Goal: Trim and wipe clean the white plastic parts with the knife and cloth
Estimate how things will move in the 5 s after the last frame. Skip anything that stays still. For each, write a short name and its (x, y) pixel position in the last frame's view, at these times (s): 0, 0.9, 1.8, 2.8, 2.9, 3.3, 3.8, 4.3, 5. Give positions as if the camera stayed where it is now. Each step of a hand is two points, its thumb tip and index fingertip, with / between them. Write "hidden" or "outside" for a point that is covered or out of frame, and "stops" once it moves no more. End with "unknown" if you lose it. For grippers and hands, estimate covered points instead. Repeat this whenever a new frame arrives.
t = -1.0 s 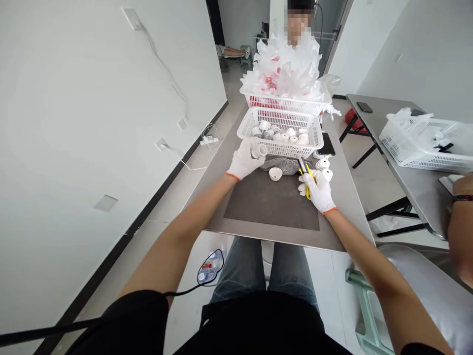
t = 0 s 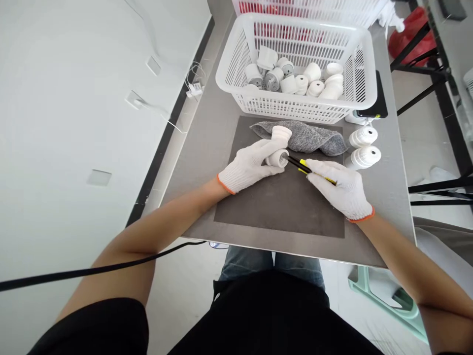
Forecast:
yellow and black utility knife: (310, 170) (315, 175) (318, 184) (325, 187) (323, 188) (318, 172) (311, 175) (315, 172) (308, 182)
white and grey cylindrical plastic part: (279, 159) (280, 159) (280, 162) (281, 163) (281, 163) (280, 159) (280, 160) (279, 158) (277, 172)
left hand: (277, 168)/(286, 145) (275, 168)/(286, 145) (277, 168)/(288, 148) (283, 161)/(288, 152) (281, 160)/(289, 152) (277, 165)/(284, 142) (277, 166)/(286, 141) (278, 168)/(285, 139) (279, 182)/(277, 165)
right hand: (310, 175)/(303, 165) (311, 178)/(308, 166) (312, 172)/(303, 167) (318, 169)/(303, 169) (316, 171)/(302, 170) (311, 181)/(310, 165) (308, 179)/(307, 169) (311, 177)/(311, 165) (307, 184)/(306, 175)

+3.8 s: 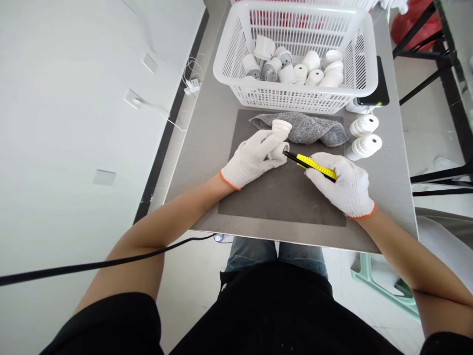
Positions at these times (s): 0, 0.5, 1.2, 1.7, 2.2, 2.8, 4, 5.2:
white and grey cylindrical plastic part: (279, 152) (279, 151) (277, 164) (278, 163) (277, 164) (277, 163) (274, 166) (279, 169)
left hand: (278, 158)/(285, 133) (278, 160)/(285, 131) (280, 174)/(277, 157) (281, 175)/(280, 154) (283, 179)/(284, 156) (276, 173)/(288, 155) (279, 184)/(276, 158) (280, 179)/(286, 158)

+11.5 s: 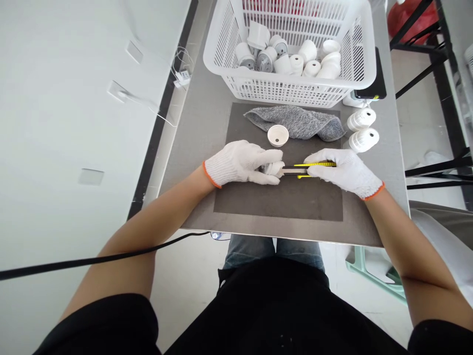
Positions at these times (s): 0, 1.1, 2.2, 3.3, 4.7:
white and grey cylindrical plastic part: (273, 170) (273, 169) (276, 162) (276, 162) (272, 159)
left hand: (277, 180)/(269, 168) (277, 180)/(268, 171) (277, 174)/(284, 149) (279, 175)/(286, 153) (277, 168)/(283, 151)
right hand: (306, 169)/(304, 165) (306, 169)/(303, 165) (303, 179)/(297, 161) (301, 171)/(300, 159) (304, 170)/(301, 158)

